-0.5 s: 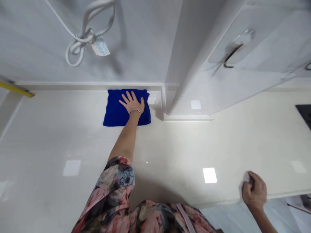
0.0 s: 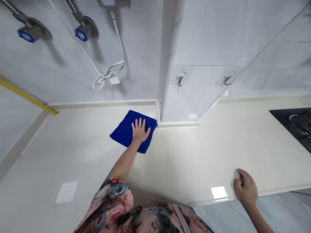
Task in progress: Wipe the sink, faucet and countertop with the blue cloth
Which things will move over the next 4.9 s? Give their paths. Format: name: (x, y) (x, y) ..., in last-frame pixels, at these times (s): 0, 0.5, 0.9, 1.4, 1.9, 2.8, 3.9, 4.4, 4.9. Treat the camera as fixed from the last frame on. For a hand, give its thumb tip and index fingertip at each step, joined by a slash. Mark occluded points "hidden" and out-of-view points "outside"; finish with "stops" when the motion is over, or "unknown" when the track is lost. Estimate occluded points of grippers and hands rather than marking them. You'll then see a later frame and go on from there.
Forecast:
blue cloth: (134, 131) (161, 162) (160, 178) (94, 183) (122, 185) (178, 155) (182, 160) stops
left hand: (149, 128)/(144, 119) (176, 164)/(173, 148) (173, 183)/(174, 167) (109, 174)/(103, 163) (141, 180)/(133, 165) (190, 163)/(189, 151) unknown
right hand: (239, 178)/(237, 169) (238, 176)/(237, 167) (239, 176)/(237, 167) (238, 176)/(237, 166) (237, 175)/(237, 166) (237, 174)/(236, 165) (240, 176)/(239, 166) (242, 177)/(240, 167) (214, 163)/(215, 151)

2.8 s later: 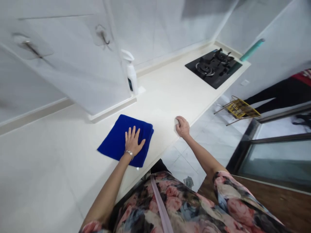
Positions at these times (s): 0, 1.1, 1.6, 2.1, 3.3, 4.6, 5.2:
blue cloth: (127, 140) (129, 142) (129, 142) (129, 142) (124, 162) outside outside
right hand: (178, 124)/(176, 118) (180, 124)/(178, 118) (181, 125)/(178, 118) (157, 127)/(154, 117) (119, 169)/(109, 160) outside outside

